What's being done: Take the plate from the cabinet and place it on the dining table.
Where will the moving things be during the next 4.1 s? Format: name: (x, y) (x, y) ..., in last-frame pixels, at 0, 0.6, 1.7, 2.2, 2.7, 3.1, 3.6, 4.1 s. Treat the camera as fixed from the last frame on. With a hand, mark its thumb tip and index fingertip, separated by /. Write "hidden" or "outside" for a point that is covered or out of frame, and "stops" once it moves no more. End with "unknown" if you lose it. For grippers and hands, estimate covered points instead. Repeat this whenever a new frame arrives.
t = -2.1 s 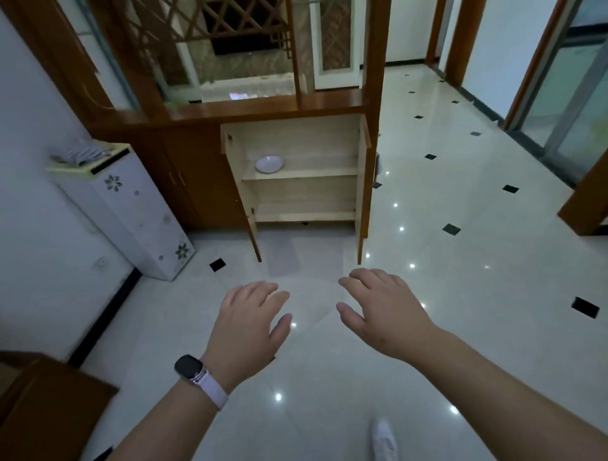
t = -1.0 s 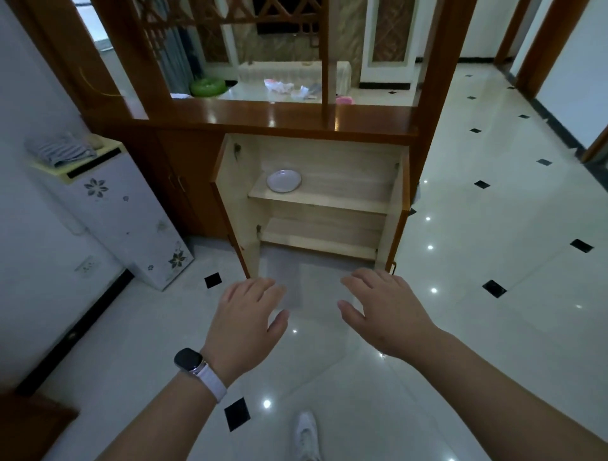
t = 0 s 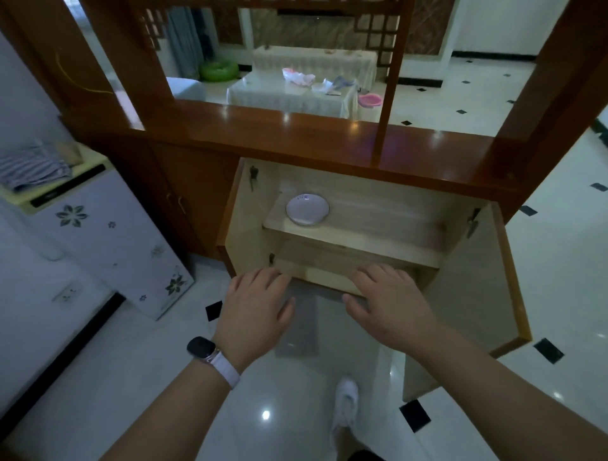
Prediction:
white plate with 'Life' lettering and cartoon animals: (307, 209) (307, 209) (307, 209) (308, 209) (309, 211) (309, 220) (306, 226) (312, 202)
left hand: (289, 299)/(285, 284) (314, 207)/(309, 200) (294, 215)/(289, 216) (292, 210)/(292, 212) (291, 214)/(292, 211) (291, 225)/(289, 221) (284, 232)/(282, 225) (282, 208)/(281, 195)
right hand: (347, 295)/(352, 283) (355, 198)/(357, 199) (320, 217)/(326, 215) (322, 214)/(330, 216) (323, 220)/(324, 219) (327, 227)/(328, 221) (329, 232)/(329, 224) (341, 210)/(342, 197)

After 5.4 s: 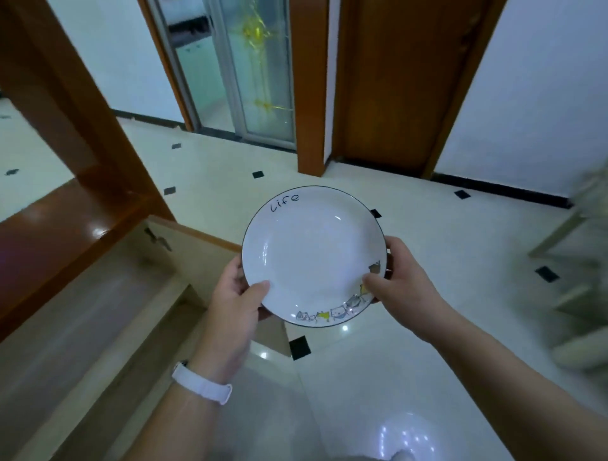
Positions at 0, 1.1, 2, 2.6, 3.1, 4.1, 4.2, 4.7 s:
white plate with 'Life' lettering and cartoon animals: (314, 256) outside outside outside outside outside outside outside
left hand: (267, 283)/(264, 252) outside (568, 119)/(586, 101) (583, 93)/(592, 82) (593, 74)/(605, 63) (578, 50)/(591, 40) (582, 50)/(594, 41) outside
right hand: (367, 277)/(366, 245) outside outside outside outside outside outside outside

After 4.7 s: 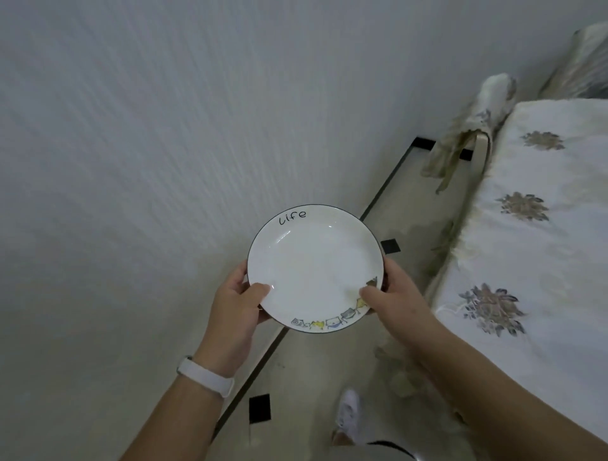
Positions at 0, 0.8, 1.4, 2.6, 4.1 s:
white plate with 'Life' lettering and cartoon animals: (315, 268) (397, 150) (439, 89) (575, 75) (560, 141)
left hand: (267, 288)/(272, 259) (357, 155)/(366, 135) (404, 92)/(418, 75) (542, 68)/(561, 58) (545, 127)/(565, 127)
right hand: (363, 290)/(354, 265) (428, 176)/(432, 153) (456, 113)/(465, 95) (580, 99)/(600, 84) (543, 152)/(554, 159)

